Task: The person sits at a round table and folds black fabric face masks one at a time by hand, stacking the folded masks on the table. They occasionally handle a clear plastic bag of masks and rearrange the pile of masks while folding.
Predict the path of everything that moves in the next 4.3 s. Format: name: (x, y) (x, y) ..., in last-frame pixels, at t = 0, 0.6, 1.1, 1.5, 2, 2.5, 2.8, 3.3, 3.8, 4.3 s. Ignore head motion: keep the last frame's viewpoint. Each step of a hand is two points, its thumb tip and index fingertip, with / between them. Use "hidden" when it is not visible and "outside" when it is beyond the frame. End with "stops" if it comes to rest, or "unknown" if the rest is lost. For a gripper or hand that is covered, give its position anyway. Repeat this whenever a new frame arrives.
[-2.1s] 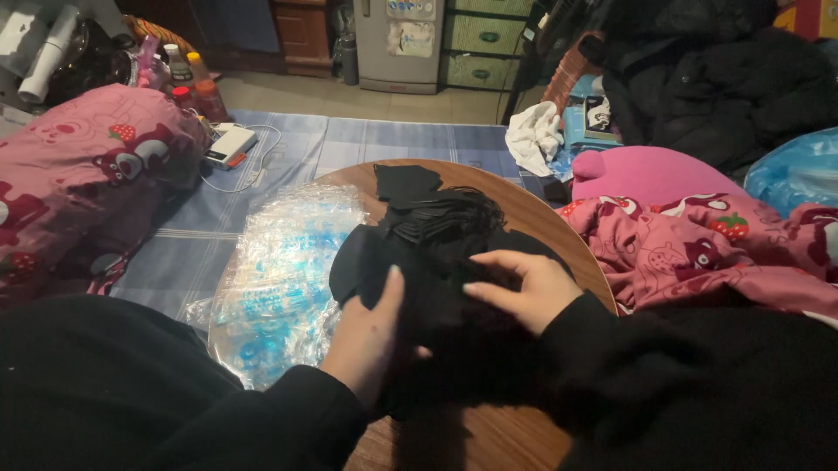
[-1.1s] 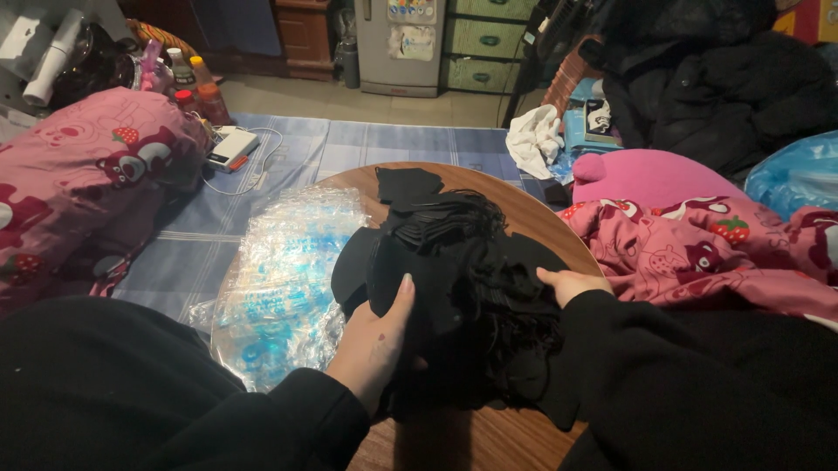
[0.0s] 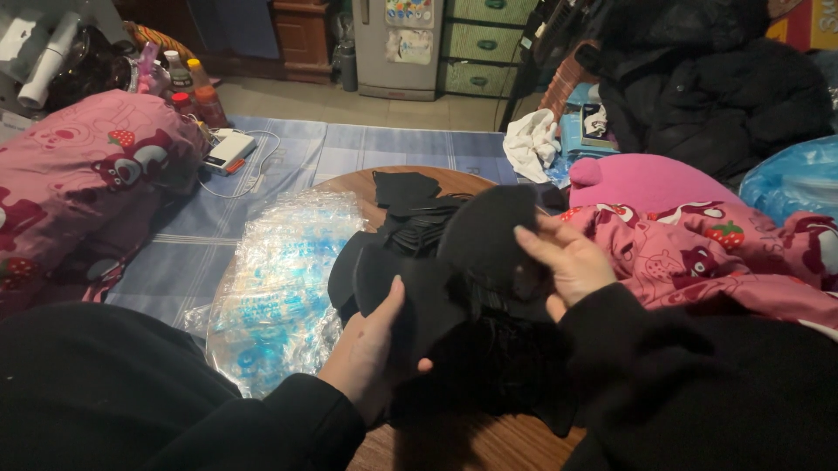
stack of black face masks: (409, 311) (426, 316) (438, 318) (438, 319) (438, 322) (434, 333) (433, 322) (425, 318) (424, 316) (417, 317)
black face mask: (490, 242) (443, 295) hidden hidden hidden hidden hidden hidden hidden hidden
black face mask: hidden hidden hidden hidden hidden hidden (527, 264) (527, 264) (522, 273) (453, 287)
left hand: (398, 274)/(430, 299) (438, 290)/(458, 310) (448, 304)/(459, 315) (443, 301)/(459, 320) (449, 322)/(453, 351) (439, 332)/(442, 360) (428, 295)/(441, 334) (413, 286)/(432, 324) (411, 284)/(436, 310) (396, 267)/(451, 291)
right hand: (525, 236)/(524, 218) (470, 278)/(461, 258) (462, 290)/(448, 272) (461, 292)/(447, 273) (446, 293)/(440, 240) (430, 320)/(416, 274) (466, 299)/(460, 267) (552, 274)/(551, 270) (557, 249)/(555, 254) (485, 278)/(483, 253)

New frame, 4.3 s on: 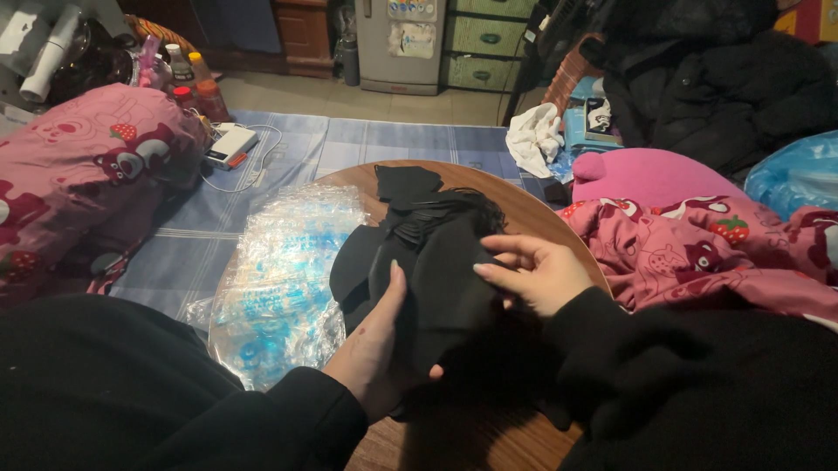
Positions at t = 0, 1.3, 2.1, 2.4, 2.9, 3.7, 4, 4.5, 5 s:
stack of black face masks: (416, 311) (440, 318) (432, 314) (427, 307) (434, 311) (431, 305) (440, 320) (458, 311) (462, 308)
left hand: (395, 260)/(452, 285) (451, 328)/(457, 351) (420, 280)/(439, 316) (401, 267)/(422, 289) (428, 284)/(441, 331) (411, 270)/(427, 305) (439, 302)/(445, 338) (290, 266)/(255, 296) (259, 300)/(226, 313)
right hand: (486, 273)/(484, 247) (435, 308)/(421, 250) (474, 313)/(466, 273) (491, 301)/(477, 274) (480, 330)/(446, 262) (485, 305)/(491, 286) (457, 298)/(436, 281) (481, 255)/(471, 272) (483, 258)/(473, 276)

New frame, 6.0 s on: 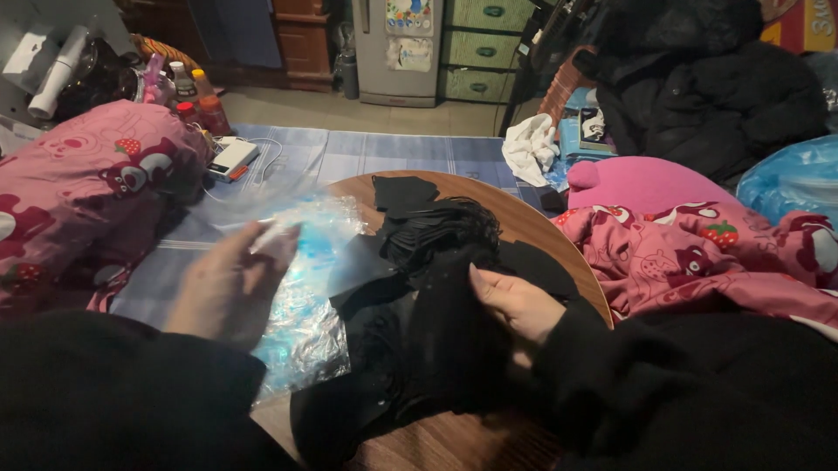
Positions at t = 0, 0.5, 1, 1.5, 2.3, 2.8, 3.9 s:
stack of black face masks: (456, 327) (474, 313) (462, 319) (444, 330) (464, 325) (457, 287) (457, 299)
clear plastic bag: (295, 235) (403, 280) (331, 202) (392, 269) (434, 279) (460, 291) (464, 295)
left hand: (252, 227)/(268, 229) (360, 242)/(382, 259) (320, 219)/(324, 193) (405, 299)/(419, 287) (449, 340)/(480, 321) (481, 373)/(505, 333) (464, 331)/(473, 308)
right hand: (471, 270)/(436, 285) (493, 256)/(478, 263) (486, 271)/(474, 282) (458, 293)/(443, 282) (481, 278)/(472, 287) (490, 264)/(478, 273) (460, 295)/(468, 280)

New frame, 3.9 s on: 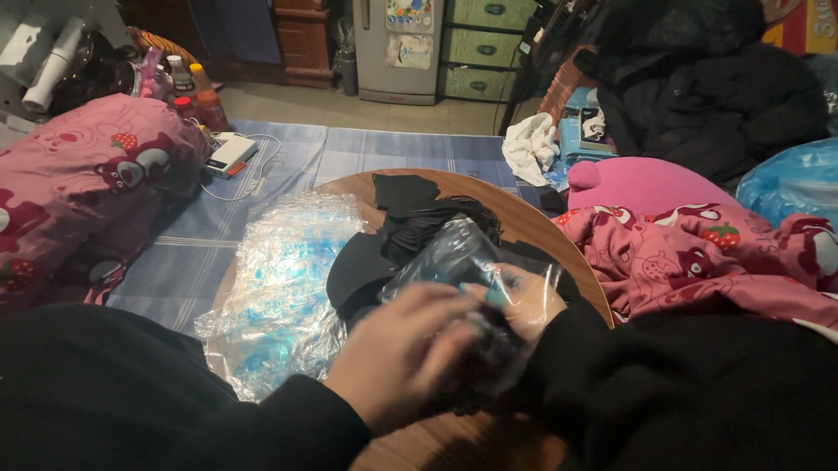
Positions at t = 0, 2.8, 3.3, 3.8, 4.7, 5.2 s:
stack of black face masks: (458, 298) (437, 304) (438, 303) (434, 255) (457, 272) (456, 315)
clear plastic bag: (465, 294) (437, 300) (438, 299) (427, 260) (457, 268) (447, 295)
left hand: (465, 331)/(474, 308) (382, 280)/(401, 295) (383, 280)/(401, 297) (371, 277)/(382, 274) (391, 271)/(411, 283) (423, 302)/(430, 304)

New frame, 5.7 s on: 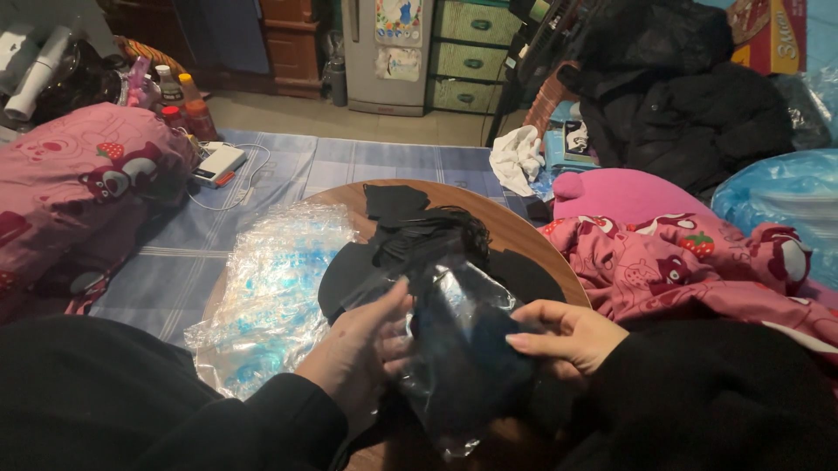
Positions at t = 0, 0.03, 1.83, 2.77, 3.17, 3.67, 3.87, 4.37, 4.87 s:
left hand: (404, 285)/(425, 307) (404, 289)/(424, 306) (357, 298)/(386, 321) (372, 307)/(398, 331) (377, 310)/(400, 332) (375, 312)/(398, 336) (375, 310)/(398, 334) (374, 310)/(398, 334) (368, 305)/(386, 325)

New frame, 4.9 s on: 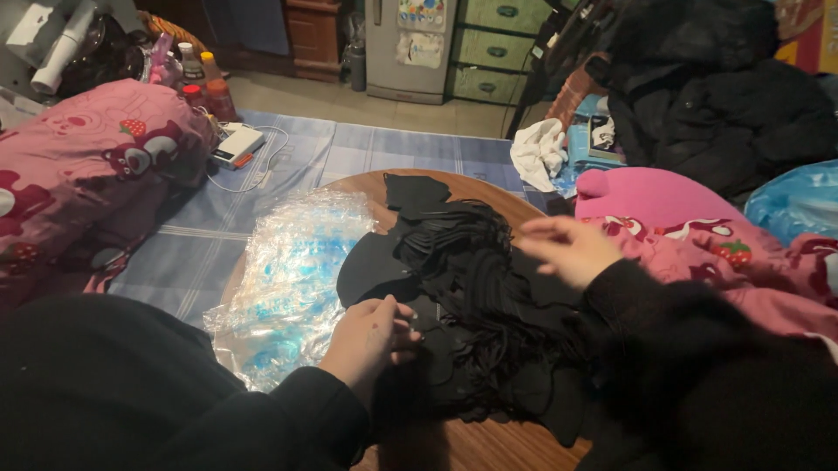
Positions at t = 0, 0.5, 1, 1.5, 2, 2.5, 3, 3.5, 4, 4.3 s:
bunch of black face masks: (439, 225) (439, 225) (439, 225) (439, 225) (428, 230) (461, 196) (476, 275) (487, 289) stops
black face mask: hidden hidden hidden hidden hidden hidden hidden (502, 285) (573, 224) (551, 234)
left hand: (392, 295)/(409, 315) (379, 299)/(401, 306) (381, 299)/(405, 308) (379, 297)/(404, 304) (376, 292)/(400, 298) (374, 283)/(400, 295) (380, 291)/(402, 300) stops
right hand: (521, 247)/(528, 228) (483, 321)/(501, 271) (489, 323)/(495, 281) (482, 272)/(489, 241) (446, 257)/(442, 213) (492, 181)/(495, 183) (544, 294)/(548, 282) (526, 305)/(523, 263) (598, 206)/(610, 205) (582, 213)/(588, 219)

